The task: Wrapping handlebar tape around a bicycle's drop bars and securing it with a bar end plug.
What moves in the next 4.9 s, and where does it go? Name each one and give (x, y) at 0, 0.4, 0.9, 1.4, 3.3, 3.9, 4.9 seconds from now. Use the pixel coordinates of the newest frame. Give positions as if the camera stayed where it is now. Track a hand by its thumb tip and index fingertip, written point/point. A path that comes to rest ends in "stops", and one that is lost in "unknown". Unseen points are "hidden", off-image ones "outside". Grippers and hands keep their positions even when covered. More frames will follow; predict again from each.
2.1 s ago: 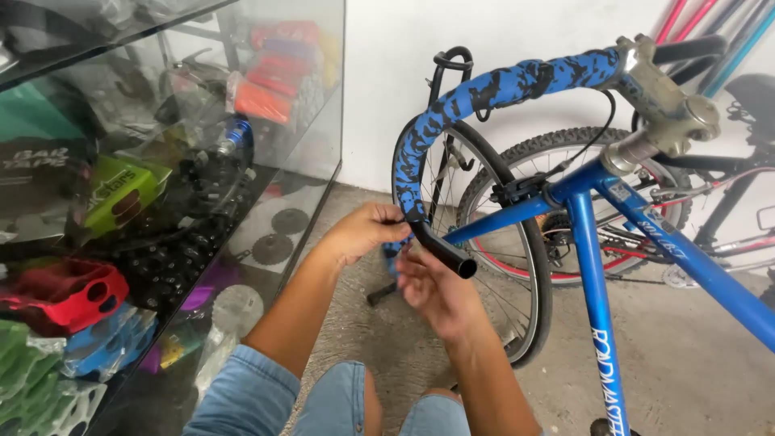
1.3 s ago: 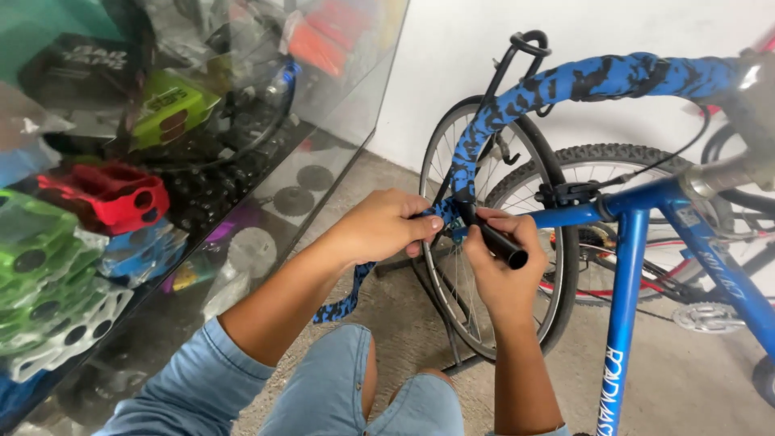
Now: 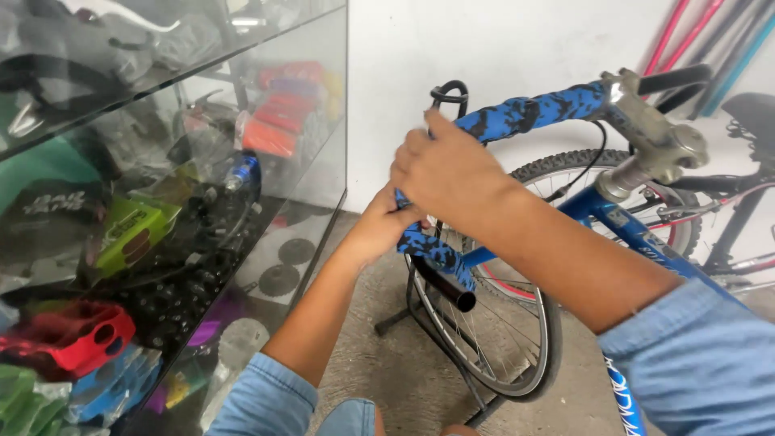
blue and black camouflage handlebar tape: (418, 242) (419, 247) (410, 234) (412, 244) (411, 220) (417, 224) (423, 224)
left hand: (426, 212)/(429, 198) (427, 223)/(419, 182) (392, 350)/(397, 335) (390, 323)/(402, 308) (414, 202)/(407, 202) (415, 202)/(407, 195) (409, 200)/(405, 199)
right hand: (416, 177)/(407, 170) (409, 180)/(417, 192) (422, 175)/(428, 199) (417, 180)/(428, 198) unknown

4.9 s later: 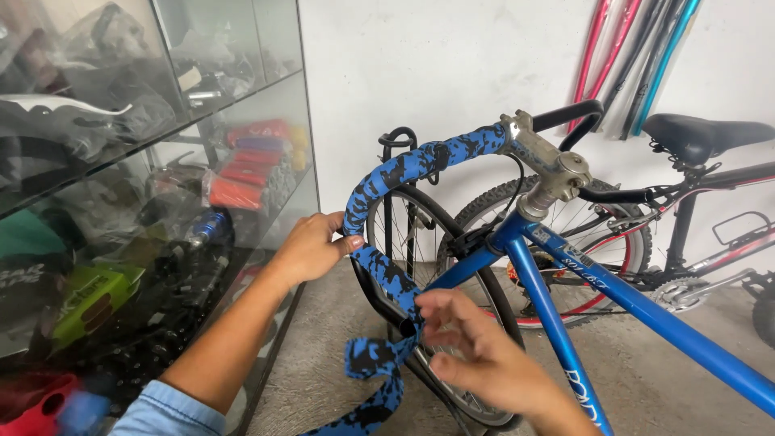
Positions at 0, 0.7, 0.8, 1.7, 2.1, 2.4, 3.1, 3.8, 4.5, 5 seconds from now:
blue and black camouflage handlebar tape: (369, 260) (365, 251) (365, 253) (366, 249) (353, 230) (345, 234) (347, 247) (357, 257) (362, 248) (364, 244)
left hand: (358, 239)/(357, 239) (360, 240)/(353, 236) (360, 240)/(353, 236) (362, 246)/(354, 235) (363, 246)/(356, 232) (359, 255)/(360, 233) (333, 265)/(324, 270) (539, 386)/(528, 370) unknown
right hand: (430, 364)/(413, 311) (379, 397)/(370, 382) (416, 300)/(425, 275) (383, 243)/(383, 249) (365, 235)/(362, 240) (341, 229)/(331, 241) (356, 278)/(355, 260) (368, 262)/(362, 228) (383, 232)/(362, 255) (361, 252)/(349, 251)

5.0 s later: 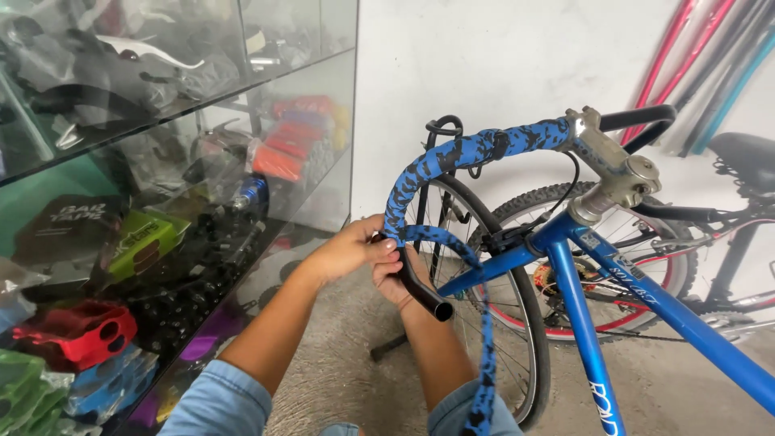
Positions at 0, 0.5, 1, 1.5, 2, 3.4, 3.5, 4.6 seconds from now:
blue and black camouflage handlebar tape: (397, 230) (388, 241) (360, 256) (409, 260) (405, 253) (392, 243) (392, 249) (391, 255)
left hand: (397, 253)/(404, 237) (379, 259)/(363, 271) (368, 280)/(349, 293) (495, 352)/(474, 356) (719, 411)/(673, 408) (395, 256)/(383, 270) (390, 263)/(379, 263) (615, 431)/(599, 347)
right hand: (392, 238)/(381, 236) (422, 402)/(415, 400) (370, 291)/(361, 271) (417, 268)/(417, 247) (416, 245)/(407, 250) (430, 268)/(406, 283) (417, 278)/(415, 285) (423, 249)/(409, 258)

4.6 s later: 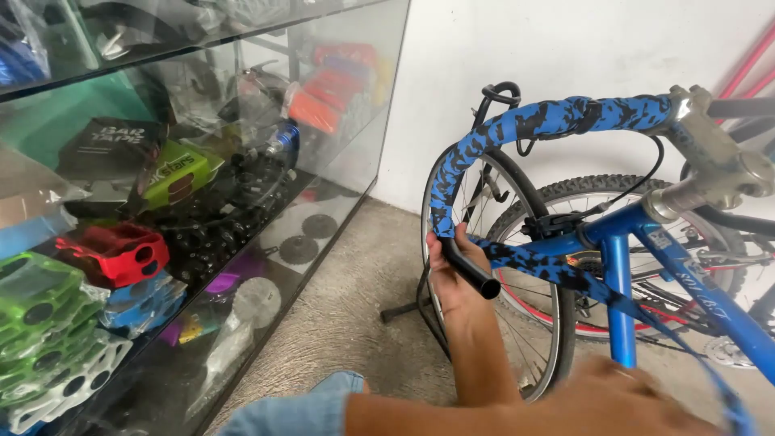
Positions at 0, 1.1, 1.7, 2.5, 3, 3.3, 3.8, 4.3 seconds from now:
blue and black camouflage handlebar tape: (444, 228) (436, 239) (429, 235) (448, 174) (446, 229) (454, 241) (456, 261) (492, 267)
left hand: outside/(672, 365) (430, 251)/(425, 248) (424, 258)/(412, 261) outside (433, 231)/(437, 220) (461, 249)/(463, 259) (441, 266)/(439, 272) (608, 213)/(593, 249)
right hand: (461, 224)/(443, 231) (455, 257)/(475, 255) (446, 307)/(460, 254) (472, 251)/(466, 247) (446, 256)/(444, 251) (443, 278)/(438, 293) (475, 267)/(479, 256) (481, 257)/(492, 264)

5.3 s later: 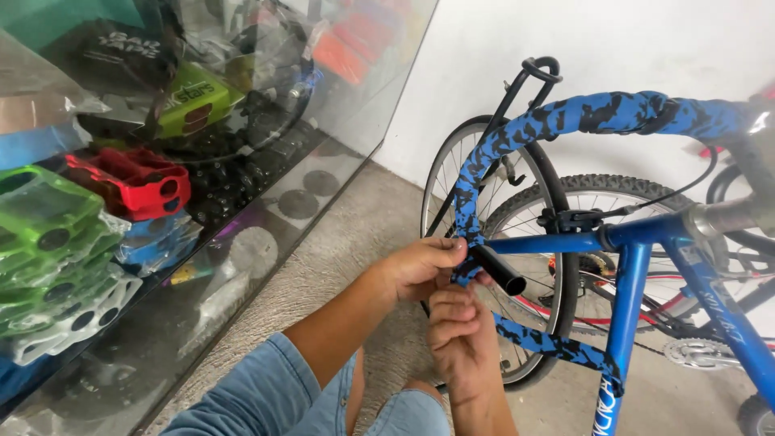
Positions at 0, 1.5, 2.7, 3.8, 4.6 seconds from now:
blue and black camouflage handlebar tape: (467, 240) (500, 239) (475, 241) (477, 243) (477, 250)
left hand: (469, 248)/(476, 258) (533, 109)/(523, 136) (473, 267)/(475, 283) (497, 263)/(507, 271) (468, 289)/(465, 306)
right hand: (458, 286)/(468, 295) (526, 240)/(513, 256) (498, 271)/(489, 238) (496, 280)/(492, 294) (501, 280)/(501, 258)

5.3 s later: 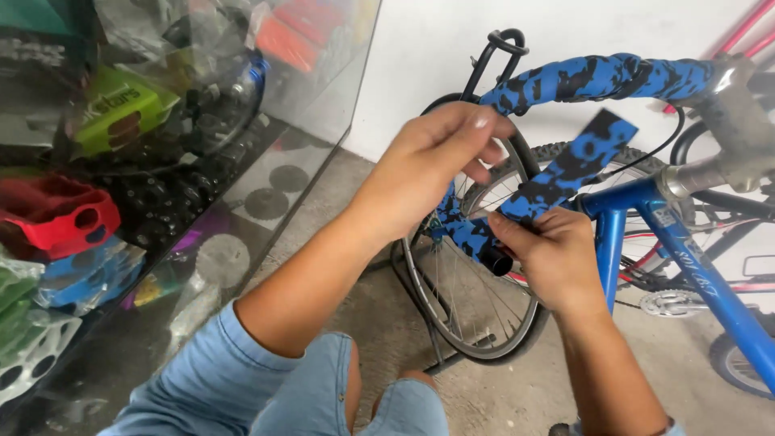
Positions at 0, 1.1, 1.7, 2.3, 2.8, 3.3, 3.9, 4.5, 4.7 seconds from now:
blue and black camouflage handlebar tape: (472, 233) (486, 270) (466, 270) (460, 208) (475, 236) (473, 244) (477, 274) (470, 234) (503, 233)
left hand: (493, 130)/(509, 145) (489, 267)/(516, 238) (458, 259)/(489, 265) (479, 259)/(486, 262) (467, 261)/(475, 267) (470, 286)/(491, 239) (486, 266)/(507, 239) (506, 269)/(509, 261) (510, 262)/(513, 255)
right hand: (494, 216)/(504, 239) (489, 292)/(491, 294) (470, 287)/(482, 292) (482, 274)/(510, 244) (490, 290)/(503, 234) (521, 271)/(512, 247) (476, 301)/(463, 322) (557, 282)/(551, 275) (595, 251)/(583, 229)

